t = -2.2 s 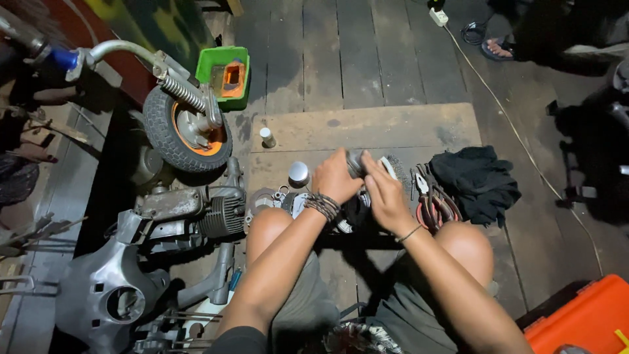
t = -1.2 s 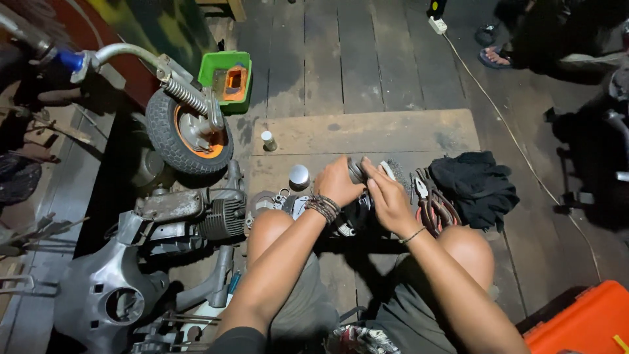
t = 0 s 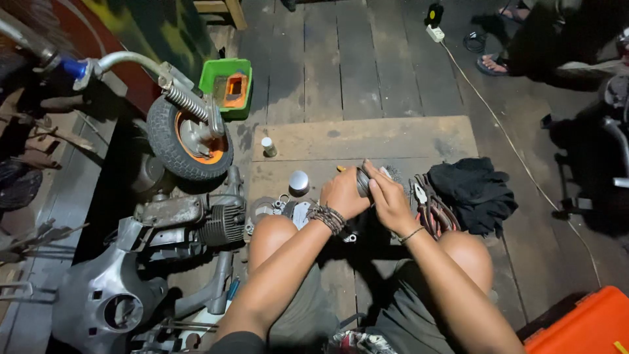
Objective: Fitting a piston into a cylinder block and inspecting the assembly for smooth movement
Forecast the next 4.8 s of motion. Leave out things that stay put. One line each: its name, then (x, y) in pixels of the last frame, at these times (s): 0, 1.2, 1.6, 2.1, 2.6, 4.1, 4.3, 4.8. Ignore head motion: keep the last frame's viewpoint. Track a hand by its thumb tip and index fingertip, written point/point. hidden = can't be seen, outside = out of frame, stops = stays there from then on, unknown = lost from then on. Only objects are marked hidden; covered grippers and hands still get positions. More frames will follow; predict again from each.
silver metal piston: (363, 182) (346, 157) (359, 166) (367, 184) (354, 168) (357, 166) (363, 166) (363, 168)
dark sandpaper piece: hidden (366, 173) (378, 176) hidden hidden (386, 165) stops
left hand: (374, 197)/(356, 183) (356, 169)/(338, 151) (369, 176)/(355, 148) (363, 195)/(361, 177) (363, 175)/(350, 167) (360, 146)/(361, 154) (365, 147)/(365, 155) (363, 150)/(360, 155)
right hand: (372, 181)/(363, 166) (375, 187)/(363, 169) (384, 183)/(378, 159) (374, 180)/(366, 160) (368, 185)/(361, 166) (398, 169)/(388, 159) stops

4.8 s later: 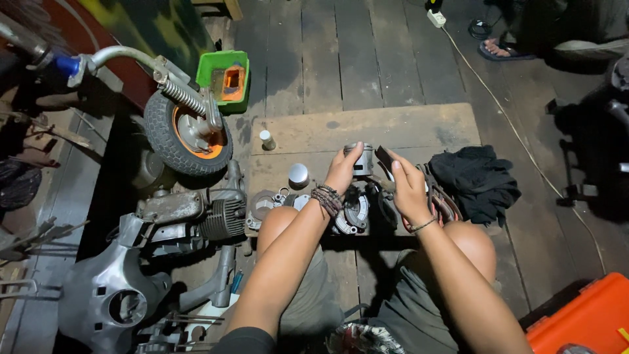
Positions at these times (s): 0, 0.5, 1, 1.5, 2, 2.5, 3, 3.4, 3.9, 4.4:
left hand: (361, 143)/(359, 148) (363, 142)/(362, 150) (366, 141)/(366, 150) (360, 141)/(365, 148) (354, 139)/(357, 144) (349, 144)/(349, 147) (343, 137)/(333, 144) (342, 145)/(341, 147) (333, 146)/(338, 143) (342, 148)/(348, 146)
right hand: (397, 161)/(387, 151) (399, 162)/(388, 151) (396, 161)/(385, 151) (398, 163)/(388, 150) (360, 180)/(359, 159) (362, 176)/(361, 154) (363, 181)/(361, 159) (365, 176)/(364, 156) (364, 179)/(361, 158) (368, 174)/(367, 153)

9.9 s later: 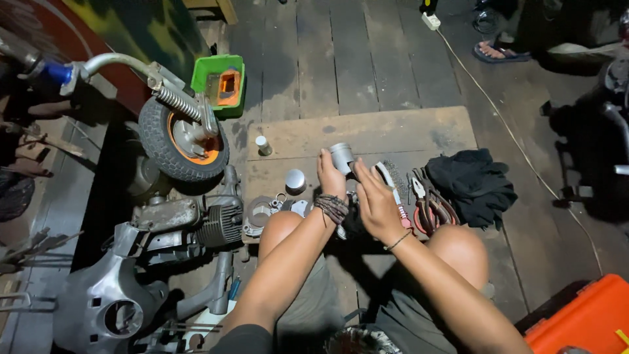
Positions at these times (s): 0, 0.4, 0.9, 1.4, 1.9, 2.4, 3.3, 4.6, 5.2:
left hand: (323, 151)/(328, 149) (331, 152)/(339, 151) (321, 150)/(329, 149) (336, 154)/(341, 152) (321, 151)/(325, 151) (327, 151)/(331, 149) (326, 150)/(332, 149) (336, 153)/(340, 152) (335, 154)/(342, 153)

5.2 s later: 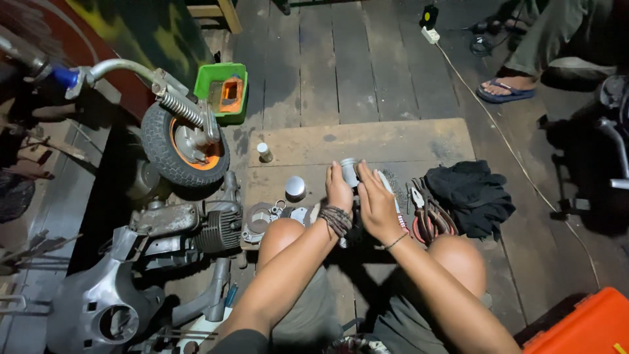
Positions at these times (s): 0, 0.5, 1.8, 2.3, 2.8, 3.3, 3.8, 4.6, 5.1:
silver metal piston: (350, 172) (348, 172) (347, 169) (271, 169) (302, 189) (360, 191) (391, 190) stops
dark sandpaper piece: hidden hidden hidden (541, 194) (498, 201) (403, 215) stops
red and black handled scissors: (422, 226) (422, 226) (422, 226) (422, 226) (422, 226) (422, 226) (422, 226) (426, 211) (430, 204)
left hand: (335, 162)/(342, 162) (334, 162)/(336, 160) (329, 158)/(331, 156) (245, 163)/(262, 160) (279, 175)/(307, 179) (354, 168)/(353, 175) (381, 167)/(379, 172) stops
right hand: (361, 185)/(358, 165) (360, 188)/(357, 168) (367, 186)/(361, 171) (562, 194)/(562, 176) (515, 182)/(513, 180) (453, 223)/(455, 220) (452, 228)/(451, 232) (433, 212)/(442, 211) (440, 208)/(448, 204)

